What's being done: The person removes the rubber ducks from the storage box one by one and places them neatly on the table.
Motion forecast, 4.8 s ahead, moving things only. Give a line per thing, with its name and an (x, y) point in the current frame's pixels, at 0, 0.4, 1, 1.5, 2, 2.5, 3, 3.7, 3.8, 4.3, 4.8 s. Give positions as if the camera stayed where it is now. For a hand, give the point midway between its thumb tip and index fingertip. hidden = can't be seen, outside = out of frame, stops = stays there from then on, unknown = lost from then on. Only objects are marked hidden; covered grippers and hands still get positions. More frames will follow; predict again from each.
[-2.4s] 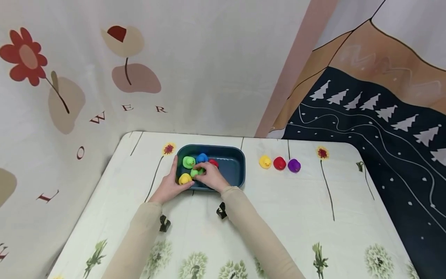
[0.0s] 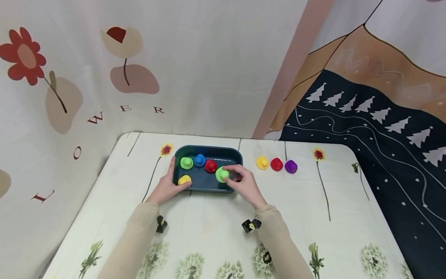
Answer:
green rubber duck: (222, 174) (232, 176) (251, 177) (265, 178) (283, 183) (298, 182) (305, 176) (306, 168) stops
right hand: (217, 175) (228, 175) (247, 175) (261, 177) (280, 181) (294, 180) (303, 174) (304, 166) stops

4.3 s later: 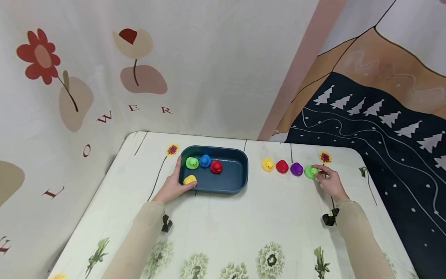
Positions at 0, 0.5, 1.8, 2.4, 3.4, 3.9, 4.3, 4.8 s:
right hand: (310, 170) (311, 170) (278, 173) (252, 180) (220, 173) (212, 167) (210, 165) (209, 168)

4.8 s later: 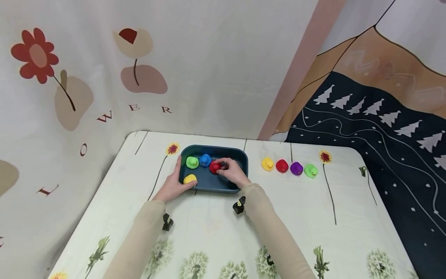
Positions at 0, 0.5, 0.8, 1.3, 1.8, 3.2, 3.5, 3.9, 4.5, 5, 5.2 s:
red rubber duck: (215, 167) (215, 167) (216, 168) (217, 168) (225, 168) (260, 170) (265, 173) (268, 178) stops
right hand: (209, 168) (209, 168) (209, 168) (212, 165) (220, 166) (257, 168) (262, 171) (265, 176) stops

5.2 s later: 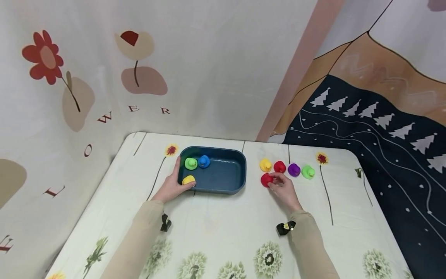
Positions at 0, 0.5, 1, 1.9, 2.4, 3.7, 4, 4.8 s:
right hand: (264, 180) (267, 176) (257, 175) (225, 181) (203, 182) (183, 181) stops

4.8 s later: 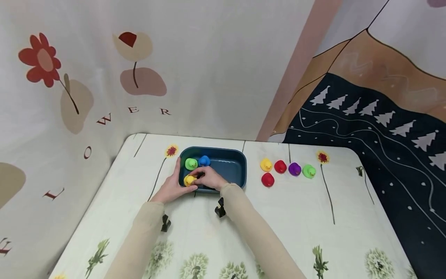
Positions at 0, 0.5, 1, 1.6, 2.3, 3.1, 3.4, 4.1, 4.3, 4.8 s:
yellow rubber duck: (190, 181) (194, 178) (201, 175) (212, 173) (228, 172) (254, 174) (263, 176) (279, 180) (282, 182) (281, 184)
right hand: (184, 180) (187, 177) (195, 175) (207, 173) (224, 171) (250, 172) (260, 174) (277, 179) (279, 181) (278, 182)

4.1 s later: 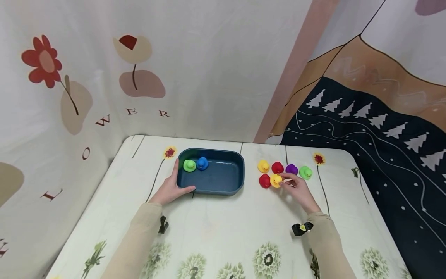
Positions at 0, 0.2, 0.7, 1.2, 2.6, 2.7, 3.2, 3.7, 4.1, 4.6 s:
right hand: (274, 180) (276, 181) (276, 183) (275, 183) (258, 171) (254, 170) (236, 169) (223, 163) (214, 159) (200, 157)

